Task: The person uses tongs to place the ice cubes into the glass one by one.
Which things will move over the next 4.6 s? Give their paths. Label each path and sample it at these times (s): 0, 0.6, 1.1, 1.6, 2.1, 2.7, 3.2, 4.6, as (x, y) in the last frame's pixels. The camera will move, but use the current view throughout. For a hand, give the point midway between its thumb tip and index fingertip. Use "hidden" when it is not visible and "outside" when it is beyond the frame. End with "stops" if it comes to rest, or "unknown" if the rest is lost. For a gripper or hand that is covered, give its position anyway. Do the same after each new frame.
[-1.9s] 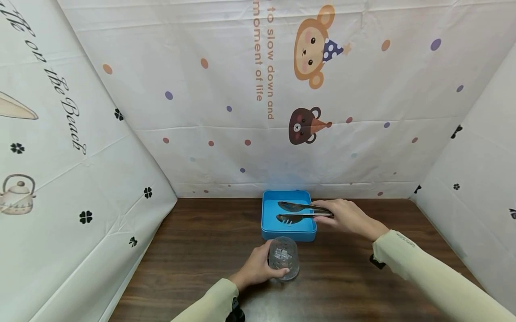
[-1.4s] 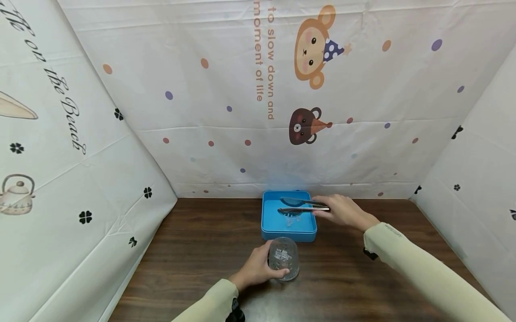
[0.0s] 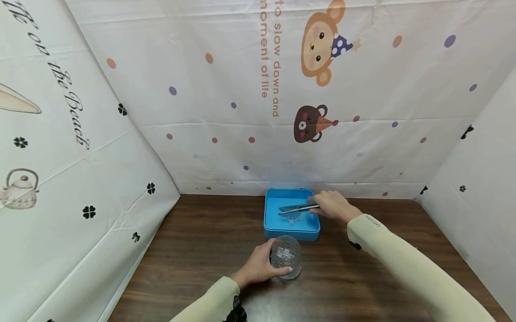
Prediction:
metal tongs: (305, 207) (305, 207) (306, 208) (305, 207) (307, 200) (314, 196) (316, 197) (315, 231)
clear ice cube: hidden (289, 216) (289, 216) (288, 215) (289, 206) (294, 200) (296, 200) (291, 239)
right hand: (310, 210) (310, 211) (311, 211) (311, 210) (314, 203) (321, 200) (324, 202) (325, 236)

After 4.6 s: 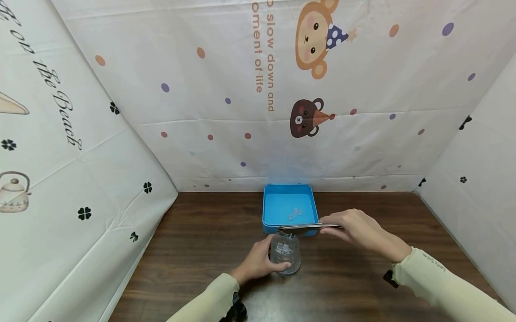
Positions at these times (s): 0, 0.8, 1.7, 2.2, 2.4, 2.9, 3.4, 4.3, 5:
metal tongs: (313, 227) (313, 227) (315, 204) (314, 194) (313, 193) (313, 194) (309, 198) stops
right hand: (323, 232) (324, 231) (324, 209) (322, 198) (321, 195) (319, 196) (314, 200) (314, 203) (316, 205)

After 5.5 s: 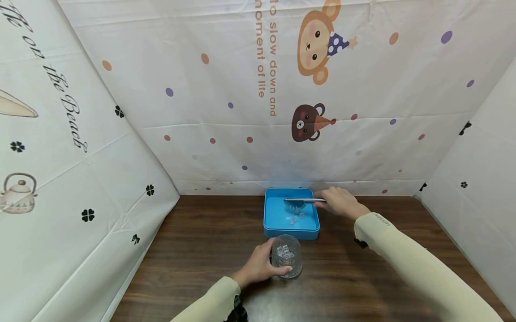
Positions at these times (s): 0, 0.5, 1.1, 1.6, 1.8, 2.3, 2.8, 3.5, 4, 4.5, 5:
metal tongs: (310, 200) (314, 197) (316, 196) (316, 201) (316, 205) (314, 225) (312, 228) (313, 229) (315, 224) (317, 206) (319, 198)
clear ice cube: (294, 207) (297, 201) (298, 200) (296, 206) (295, 210) (291, 232) (288, 236) hidden hidden hidden hidden
right hand: (318, 206) (322, 200) (325, 202) (325, 206) (327, 212) (327, 232) (323, 236) (321, 234) (322, 228) (325, 209) (327, 201)

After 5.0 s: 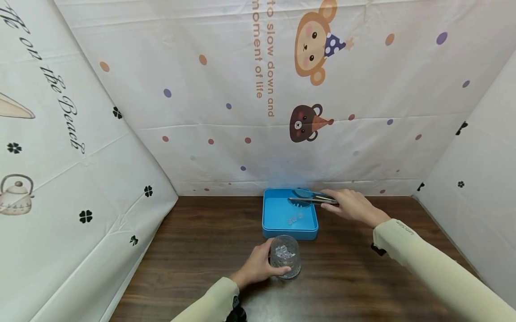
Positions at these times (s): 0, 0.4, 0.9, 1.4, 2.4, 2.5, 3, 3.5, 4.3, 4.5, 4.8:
metal tongs: (317, 198) (317, 197) (313, 201) (311, 206) (311, 208) (311, 208) (312, 204) (313, 196) (312, 195) (313, 195) (314, 200)
clear ice cube: (300, 216) (300, 216) (300, 216) (300, 216) (300, 215) (300, 214) (299, 210) (296, 201) (295, 198) (296, 198) (295, 204)
right hand: (325, 201) (324, 200) (321, 205) (322, 213) (321, 214) (321, 214) (322, 210) (322, 200) (324, 202) (327, 203) (329, 209)

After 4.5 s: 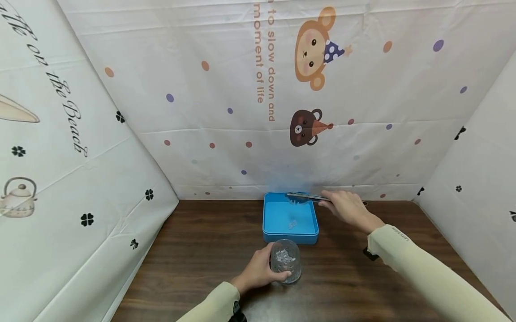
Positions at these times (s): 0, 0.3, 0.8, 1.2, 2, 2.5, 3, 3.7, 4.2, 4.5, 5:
metal tongs: (313, 199) (313, 203) (313, 217) (313, 228) (314, 232) (313, 233) (311, 227) (306, 205) (307, 199) stops
clear ice cube: (296, 201) (295, 207) (292, 222) (292, 234) hidden hidden hidden hidden hidden hidden hidden
right hand: (326, 206) (328, 212) (326, 225) (328, 236) (324, 238) (322, 237) (319, 230) (313, 209) (314, 201) stops

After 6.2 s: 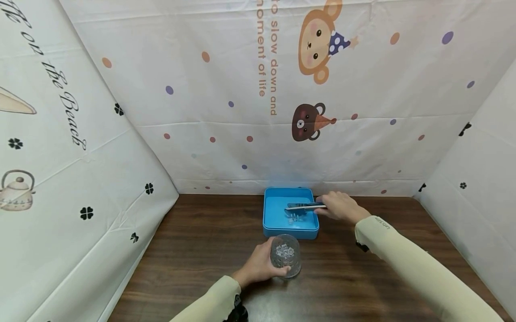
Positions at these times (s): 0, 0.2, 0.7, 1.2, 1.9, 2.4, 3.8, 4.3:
metal tongs: (310, 207) (311, 207) (311, 206) (311, 206) (311, 206) (312, 203) (316, 204) (312, 224)
clear ice cube: (295, 216) (296, 216) (297, 214) (298, 213) (299, 214) (297, 209) (296, 210) (289, 231)
right hand: (319, 210) (320, 214) (319, 212) (319, 213) (320, 213) (322, 210) (328, 211) (328, 232)

